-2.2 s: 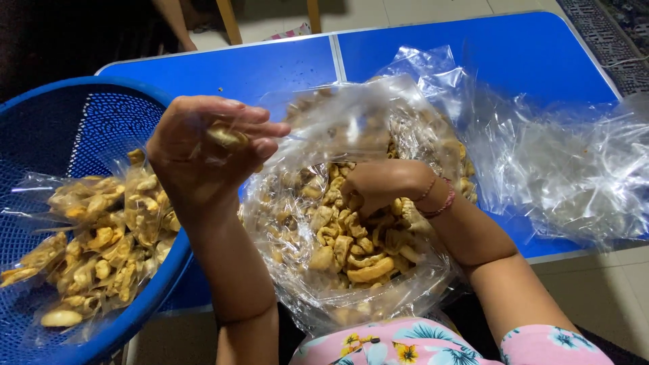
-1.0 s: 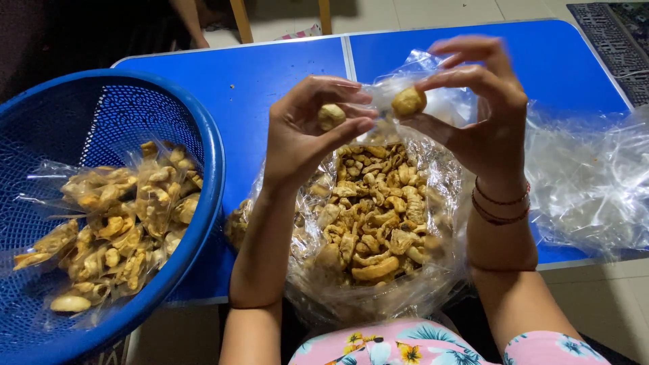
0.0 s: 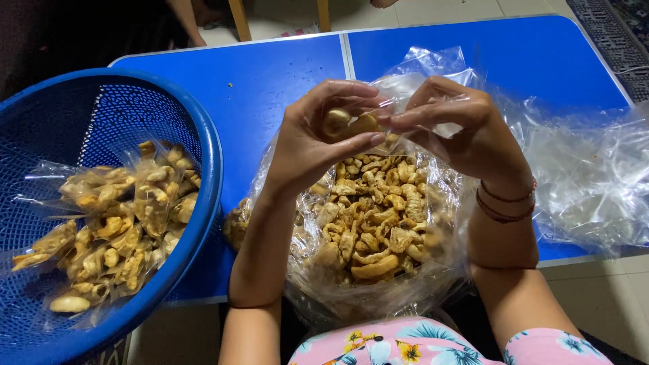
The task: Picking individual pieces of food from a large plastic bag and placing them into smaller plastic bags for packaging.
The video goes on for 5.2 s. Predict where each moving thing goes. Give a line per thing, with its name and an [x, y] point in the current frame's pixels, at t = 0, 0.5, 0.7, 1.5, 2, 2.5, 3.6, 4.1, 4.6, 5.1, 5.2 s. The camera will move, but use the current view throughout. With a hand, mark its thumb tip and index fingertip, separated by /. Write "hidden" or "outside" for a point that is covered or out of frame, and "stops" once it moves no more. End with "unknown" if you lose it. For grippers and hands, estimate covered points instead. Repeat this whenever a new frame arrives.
small clear plastic bag: [367, 118] [341, 107] [302, 82] [305, 84] [320, 114] [321, 109] [327, 116] [346, 121] [341, 115] [327, 117] [326, 117]
round fried snack piece: [363, 126] [341, 112] [303, 95] [308, 97] [328, 118] [328, 117] [329, 126] [341, 138] [331, 132] hidden hidden
small flat fried snack piece: hidden hidden hidden hidden hidden hidden [417, 54] [380, 100] [346, 119] [338, 109] [337, 110]
left hand: [380, 139]/[372, 93] [345, 116]/[332, 85] [300, 98]/[269, 66] [298, 103]/[285, 85] [309, 123]/[312, 103] [310, 121]/[311, 101] [326, 142]/[316, 108] [336, 154]/[330, 117] [327, 149]/[320, 113] [319, 143]/[312, 112] [319, 143]/[311, 109]
right hand: [399, 140]/[395, 126] [440, 97]/[443, 85] [393, 117]/[386, 107] [368, 182]/[365, 174] [365, 180]/[365, 178] [360, 190]/[352, 183] [431, 75]/[427, 58] [388, 114]/[391, 93] [396, 104]/[391, 96] [383, 177]/[373, 163] [384, 177]/[376, 160]

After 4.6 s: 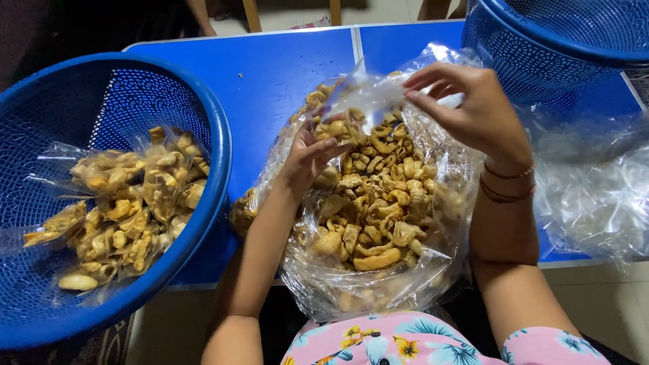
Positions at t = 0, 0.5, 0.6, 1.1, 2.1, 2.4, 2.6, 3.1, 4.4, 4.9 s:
small clear plastic bag: [350, 112] [336, 113] [335, 113] [338, 114] [344, 118] [349, 118] [351, 119] [343, 114] [326, 105] [335, 113]
small flat fried snack piece: [355, 116] [347, 106] [346, 106] [351, 107] hidden hidden hidden hidden hidden hidden
small brown fried snack piece: hidden hidden hidden hidden [414, 74] [390, 98] [392, 94] [356, 115] hidden hidden
left hand: [335, 145]/[329, 109] [327, 139]/[321, 108] [327, 139]/[320, 105] [329, 138]/[322, 102] [335, 146]/[330, 108] [338, 146]/[334, 110] [339, 144]/[336, 110] [327, 137]/[324, 105] [315, 127]/[315, 97] [333, 138]/[322, 105]
right hand: [407, 103]/[402, 94] [389, 176]/[380, 161] [390, 176]/[383, 158] [391, 176]/[384, 165] [414, 96]/[411, 73] [390, 115]/[387, 88] [406, 104]/[393, 86] [410, 101]/[404, 88] [398, 186]/[386, 176] [409, 93]/[421, 68]

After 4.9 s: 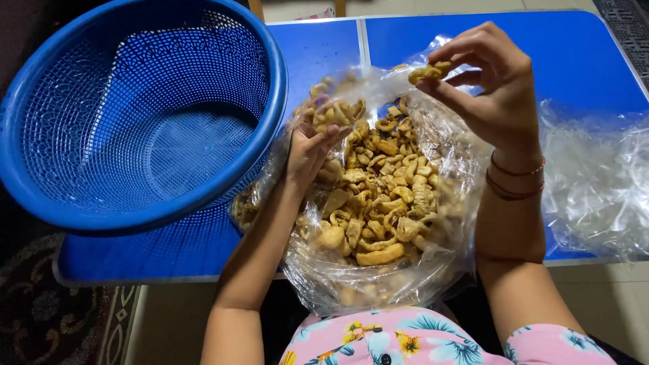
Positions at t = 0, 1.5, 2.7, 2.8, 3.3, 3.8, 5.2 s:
small clear plastic bag: [340, 107] [341, 103] [333, 100] [333, 100] [334, 101] [334, 99] [355, 115]
curled fried snack piece: [429, 73] [361, 94] [353, 91] [353, 92] [354, 93] [353, 92] hidden
left hand: [337, 133]/[326, 99] [321, 121]/[325, 93] [310, 116]/[322, 93] [310, 115]/[322, 92] [310, 114]/[321, 93] [312, 116]/[320, 92] [334, 133]/[329, 101]
right hand: [417, 87]/[431, 61] [383, 179]/[373, 155] [407, 163]/[393, 154] [406, 164]/[393, 157] [406, 164]/[397, 159] [411, 146]/[395, 138] [419, 88]/[420, 71]

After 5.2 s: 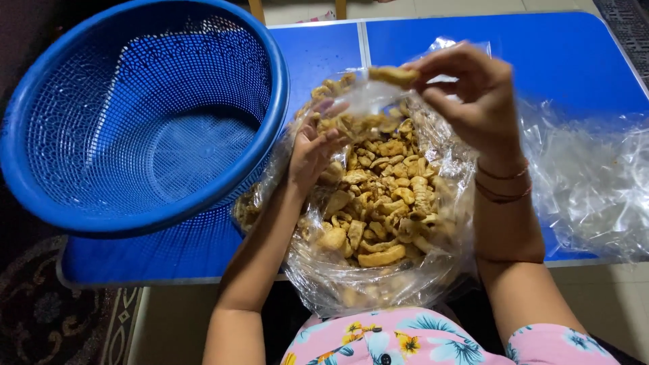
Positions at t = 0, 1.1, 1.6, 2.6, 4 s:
small clear plastic bag: [357, 117] [354, 118] [357, 125] [355, 115] [222, 79]
long fried snack piece: [392, 75] [347, 109] [347, 121] [344, 111] hidden
left hand: [335, 134]/[331, 103] [342, 134]/[335, 107] [358, 151]/[345, 103] [345, 131]/[339, 98] [345, 120]/[354, 113]
right hand: [420, 90]/[422, 72] [377, 120]/[372, 106] [392, 128]/[387, 118] [390, 109]/[383, 101] [214, 74]/[204, 80]

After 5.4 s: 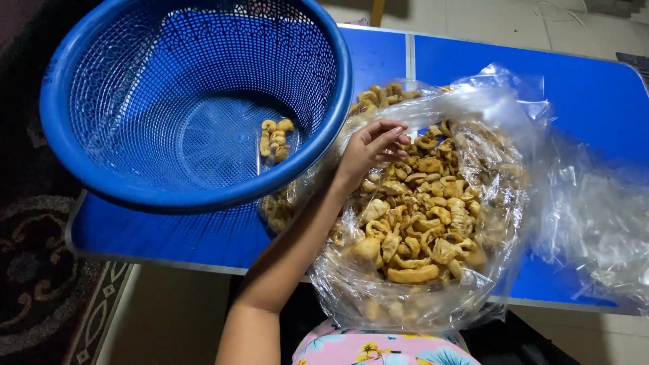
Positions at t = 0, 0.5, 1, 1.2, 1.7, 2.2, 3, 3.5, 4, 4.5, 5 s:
small clear plastic bag: hidden hidden hidden hidden [591, 207] [593, 204] [639, 194] [533, 174] [540, 169] [526, 167] [509, 175]
left hand: [401, 131]/[405, 129] [398, 131]/[402, 128] [398, 131]/[401, 129] [398, 131]/[402, 130] [396, 131]/[401, 128] [397, 133]/[402, 129] [503, 230]/[528, 198] [459, 180]/[474, 160] [476, 186]/[486, 166] [462, 202]/[487, 150] [497, 173]/[502, 151]

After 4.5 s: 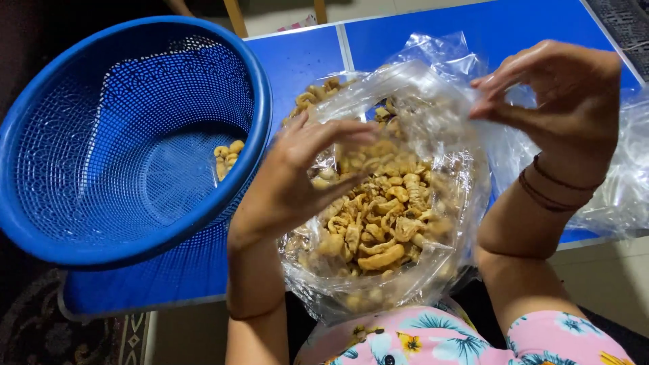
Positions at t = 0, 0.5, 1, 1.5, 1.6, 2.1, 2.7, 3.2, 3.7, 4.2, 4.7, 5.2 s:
small clear plastic bag: [421, 132] [410, 144] [419, 163] [420, 177] [421, 177] [418, 188] [415, 189] [414, 190] [414, 184] [361, 183] [356, 198] [381, 189]
left hand: [373, 182]/[372, 128] [399, 145]/[392, 124] [409, 156]/[416, 137] [414, 176]/[416, 159] [415, 175]/[413, 161] [413, 168]/[392, 164] [418, 188]/[388, 164] [420, 183]/[390, 165] [409, 189]/[400, 167] [315, 162]/[317, 174] [328, 159]/[329, 171] [367, 166]/[363, 172]
right hand: [467, 119]/[485, 91] [457, 178]/[446, 87] [439, 166]/[435, 152] [436, 177]/[426, 161] [433, 181]/[424, 161] [429, 191]/[414, 173] [436, 198]/[421, 163] [436, 197]/[421, 172] [435, 169]/[427, 155] [393, 150]/[379, 137] [381, 141]/[375, 140] [420, 111]/[449, 85]

